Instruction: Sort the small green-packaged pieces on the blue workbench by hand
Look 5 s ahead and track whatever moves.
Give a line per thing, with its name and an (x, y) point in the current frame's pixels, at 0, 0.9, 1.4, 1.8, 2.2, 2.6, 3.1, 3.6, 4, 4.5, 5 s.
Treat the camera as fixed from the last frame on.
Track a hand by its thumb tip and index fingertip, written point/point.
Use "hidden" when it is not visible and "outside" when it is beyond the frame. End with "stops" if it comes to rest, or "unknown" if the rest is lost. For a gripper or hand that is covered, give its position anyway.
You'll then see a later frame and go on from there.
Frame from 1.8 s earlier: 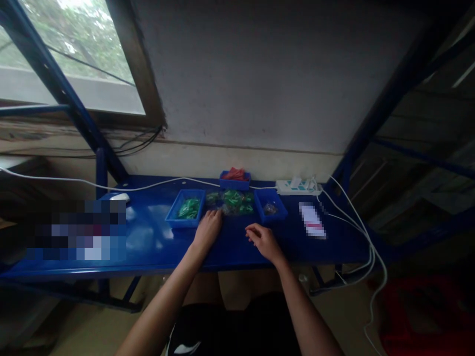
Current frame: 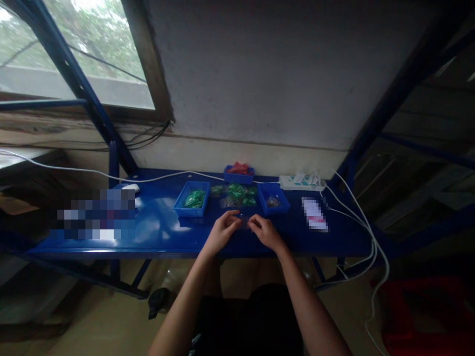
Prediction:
left hand: (242, 221)/(242, 216) (245, 224)/(246, 225) (244, 218)/(240, 230) (244, 221)/(244, 227) (244, 222)/(244, 223) (245, 224)/(247, 218) (244, 224)/(244, 226) (244, 224)/(246, 224) (242, 217)/(241, 213) (243, 220)/(241, 222) (242, 219)/(243, 218)
right hand: (249, 222)/(248, 227) (249, 222)/(246, 224) (251, 222)/(243, 218) (254, 223)/(243, 218) (251, 224)/(244, 221) (250, 222)/(245, 222) (250, 222)/(250, 223) (251, 222)/(252, 222) (254, 222)/(251, 221) (252, 223)/(247, 221) (262, 214)/(266, 196)

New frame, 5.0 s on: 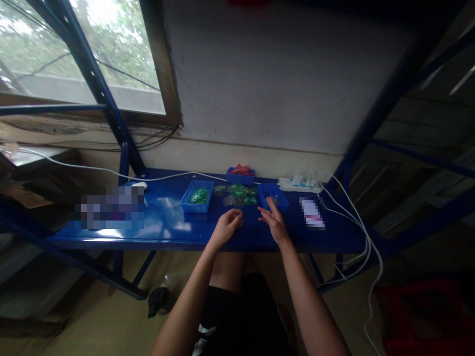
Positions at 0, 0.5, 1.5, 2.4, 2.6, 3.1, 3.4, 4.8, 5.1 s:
small clear plastic packet: hidden (229, 201) (247, 218) (250, 222) stops
left hand: (243, 215)/(244, 214) (229, 207)/(231, 203) (246, 218)/(245, 219) (249, 222)/(248, 225) (248, 223)/(247, 226) (247, 222)/(245, 226) (248, 223)/(246, 228) (246, 212)/(244, 215) unknown
right hand: (261, 211)/(265, 195) (255, 214)/(251, 211) (250, 219)/(250, 222) (252, 223)/(252, 224) (251, 223)/(250, 223) (252, 222)/(251, 225) (252, 222)/(252, 225) (253, 218)/(256, 221) (254, 219)/(256, 222)

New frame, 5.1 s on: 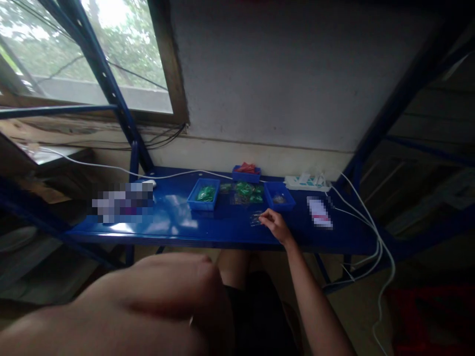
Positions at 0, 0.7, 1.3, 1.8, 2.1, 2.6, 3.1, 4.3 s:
small clear plastic packet: (256, 219) (257, 218) (255, 215) (255, 214) (255, 214) (258, 215) (282, 196) hidden
right hand: (260, 217)/(262, 220) (260, 216)/(261, 219) (258, 216)/(258, 215) (259, 217)/(259, 217) (259, 215)/(258, 215) (259, 216)/(256, 215) (284, 193)/(281, 193) (244, 191)/(243, 194)

